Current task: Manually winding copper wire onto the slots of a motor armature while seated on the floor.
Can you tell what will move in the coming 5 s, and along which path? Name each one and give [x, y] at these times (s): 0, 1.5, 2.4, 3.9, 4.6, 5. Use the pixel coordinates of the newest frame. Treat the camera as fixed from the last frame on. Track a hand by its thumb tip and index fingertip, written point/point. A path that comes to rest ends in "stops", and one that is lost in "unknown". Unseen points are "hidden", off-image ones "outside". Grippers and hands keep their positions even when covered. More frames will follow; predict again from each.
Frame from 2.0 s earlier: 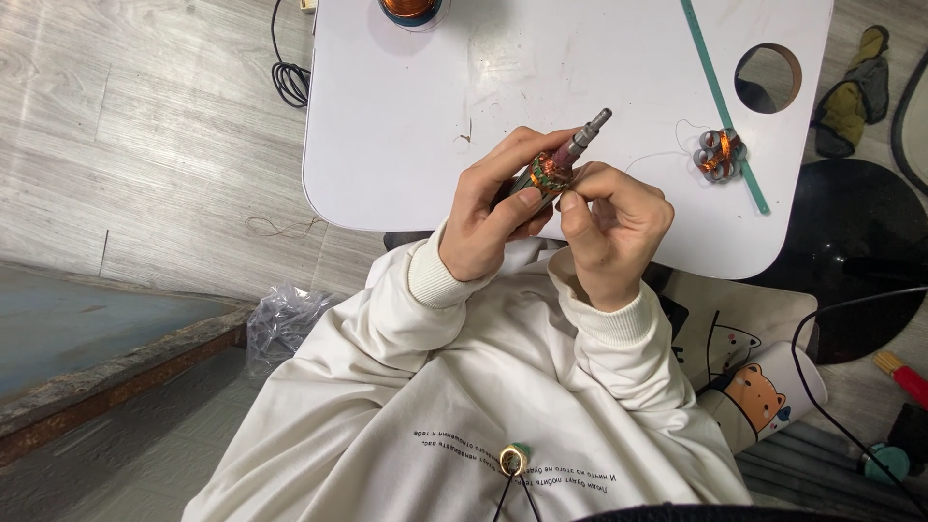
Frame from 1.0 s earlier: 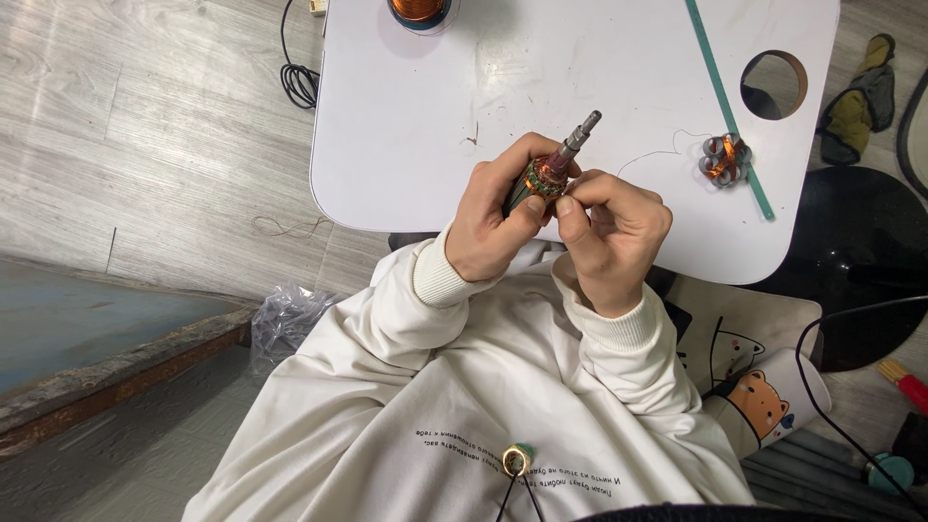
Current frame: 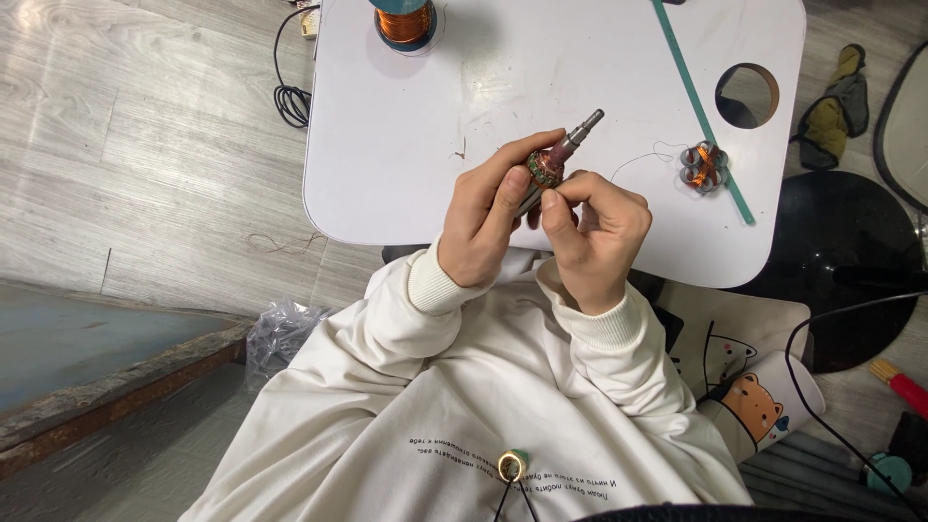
left hand: [520, 165]/[562, 130] [529, 182]/[553, 154] [541, 203]/[557, 162] [542, 193]/[567, 150] [544, 207]/[569, 163] [554, 212]/[573, 167]
right hand: [546, 183]/[545, 217] [556, 193]/[556, 222] [545, 194]/[547, 220] [570, 192]/[563, 216] [558, 199]/[561, 230] [561, 200]/[564, 232]

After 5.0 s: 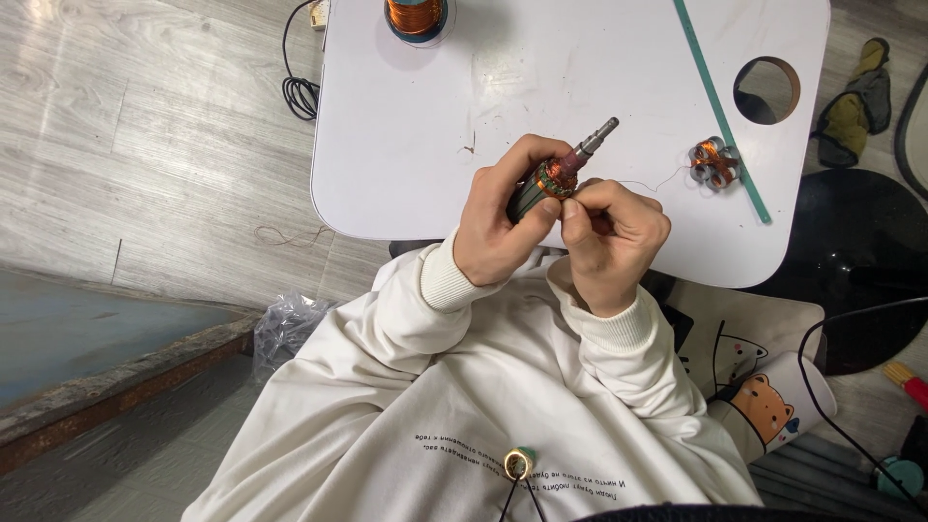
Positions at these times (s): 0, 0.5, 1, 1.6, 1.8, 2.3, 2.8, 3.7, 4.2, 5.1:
motor armature: [555, 177] [554, 173] [556, 172] [554, 180] [555, 181] [567, 174] [557, 183] [555, 187] [543, 181] [533, 184]
thin copper wire strand: [570, 199] [569, 193] [568, 190] [566, 200] [572, 197] [576, 195] [570, 202] [570, 204] [560, 205] [541, 206]
left hand: [560, 207]/[579, 161] [546, 191]/[568, 160] [543, 190]/[573, 146] [559, 208]/[580, 167] [559, 211]/[580, 170] [548, 180]/[581, 136] [556, 212]/[575, 164] [547, 198]/[580, 151] [545, 198]/[565, 154] [537, 206]/[548, 158]
right hand: [566, 195]/[569, 227] [565, 187]/[567, 220] [565, 183]/[564, 218] [562, 191]/[563, 225] [568, 188]/[570, 222] [571, 188]/[571, 221] [566, 192]/[567, 227] [570, 198]/[567, 230] [562, 205]/[562, 207] [544, 206]/[548, 208]

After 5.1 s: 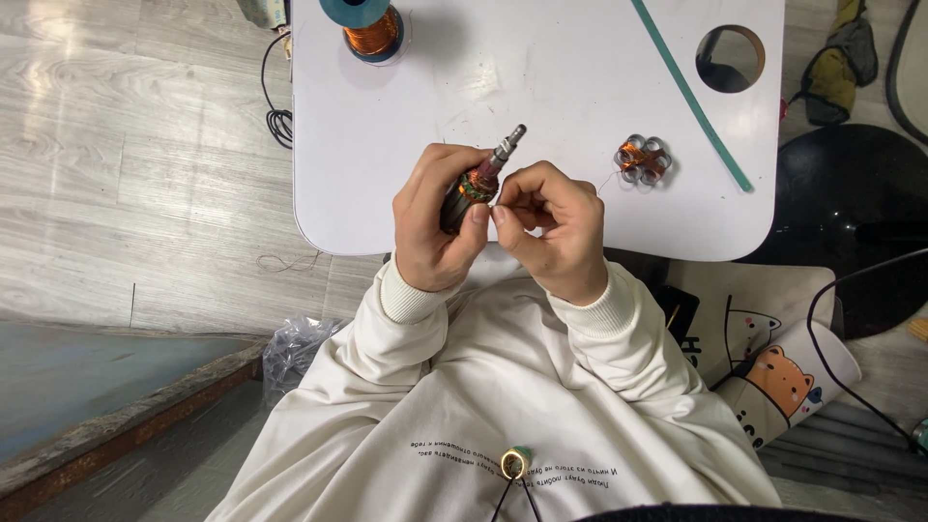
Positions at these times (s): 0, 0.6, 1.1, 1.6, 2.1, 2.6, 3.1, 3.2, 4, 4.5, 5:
motor armature: [477, 186] [482, 190] [485, 193] [482, 191] [474, 188] [489, 169] [478, 148] [482, 149] [482, 155] [481, 154] [493, 165]
flower-shaped bobbin with copper wire: [642, 160] [642, 160] [642, 160] [642, 160] [612, 171] [624, 179] [637, 189] stops
thin copper wire strand: [494, 206] [506, 205] [509, 208] [510, 213] [525, 214] [510, 202] [502, 166] [505, 165] [511, 173] [504, 174] [515, 181]
left hand: [483, 206]/[490, 158] [486, 209]/[494, 161] [488, 210]/[495, 163] [490, 210]/[494, 162] [478, 204]/[483, 154] [500, 179]/[506, 124] [485, 160]/[495, 99] [487, 165]/[497, 99] [489, 173]/[494, 114] [485, 175]/[494, 112] [498, 181]/[504, 119]
right hand: [497, 205]/[503, 206] [503, 206]/[510, 201] [506, 209]/[516, 208] [514, 215]/[524, 222] [547, 223]/[554, 230] [516, 207]/[524, 173] [505, 170]/[510, 163] [506, 170]/[511, 167] [510, 170]/[518, 172] [506, 179]/[511, 166] [504, 186]/[519, 186]

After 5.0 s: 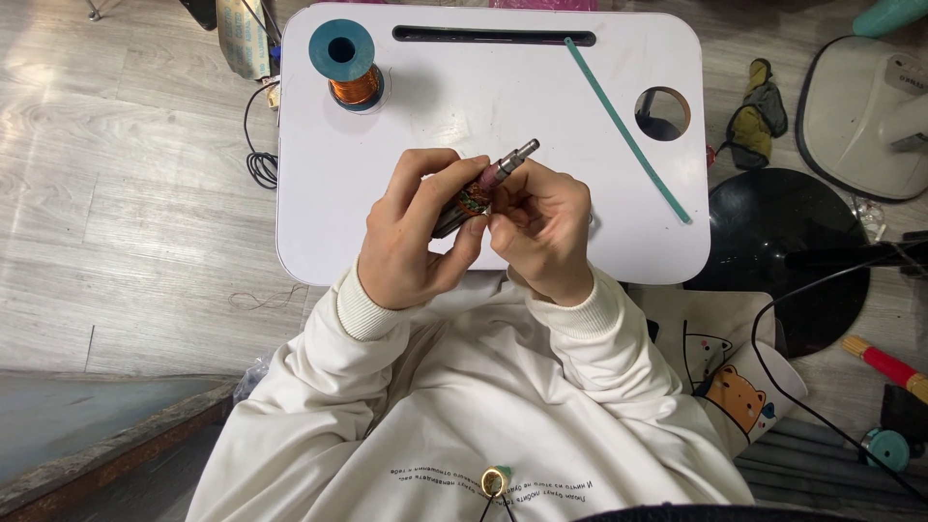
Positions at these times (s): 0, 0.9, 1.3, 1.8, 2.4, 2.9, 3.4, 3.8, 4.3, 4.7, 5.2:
motor armature: [474, 199] [479, 202] [470, 202] [477, 200] [474, 194] [482, 196] [485, 200] [485, 199] [489, 195] [479, 195] [460, 182]
left hand: [478, 212]/[483, 161] [485, 211]/[492, 163] [475, 215]/[484, 165] [482, 212]/[489, 157] [481, 208]/[488, 154] [488, 211]/[494, 159] [492, 211]/[496, 162] [493, 209]/[498, 160] [492, 206]/[496, 161] [490, 204]/[492, 158] [472, 191]/[473, 140]
right hand: [482, 218]/[495, 219] [500, 223]/[507, 229] [493, 227]/[499, 218] [496, 212]/[496, 196] [495, 211]/[506, 208] [497, 209]/[498, 212] [500, 216]/[498, 215] [505, 215]/[503, 218] [506, 215]/[508, 219] [509, 216]/[516, 223] [520, 215]/[528, 225]

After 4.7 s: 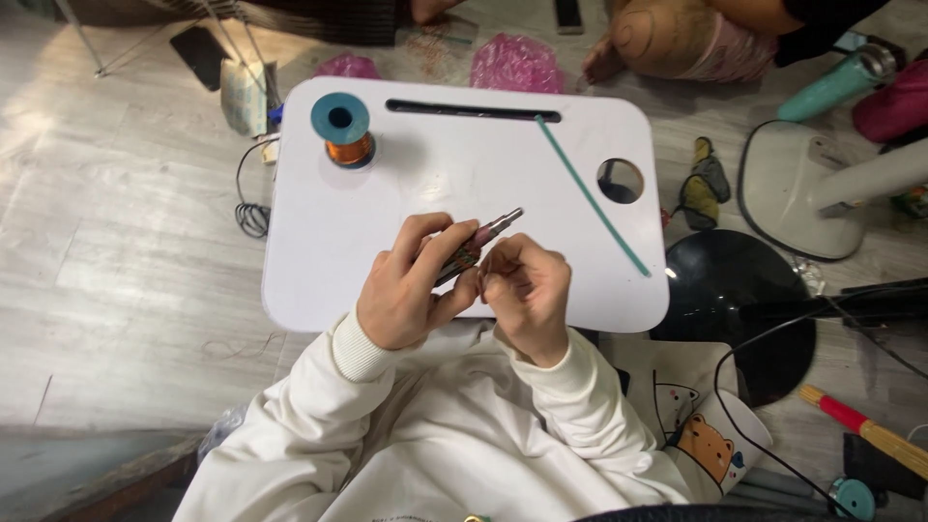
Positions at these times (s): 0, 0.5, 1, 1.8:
motor armature: [464, 255] [449, 243] [453, 241] [458, 248]
left hand: [473, 263]/[476, 224] [458, 251]/[461, 209] [460, 253]/[465, 209] [465, 256]/[471, 215]
right hand: [489, 274]/[494, 280] [497, 274]/[505, 282] [477, 267]/[470, 252] [482, 262]/[483, 263]

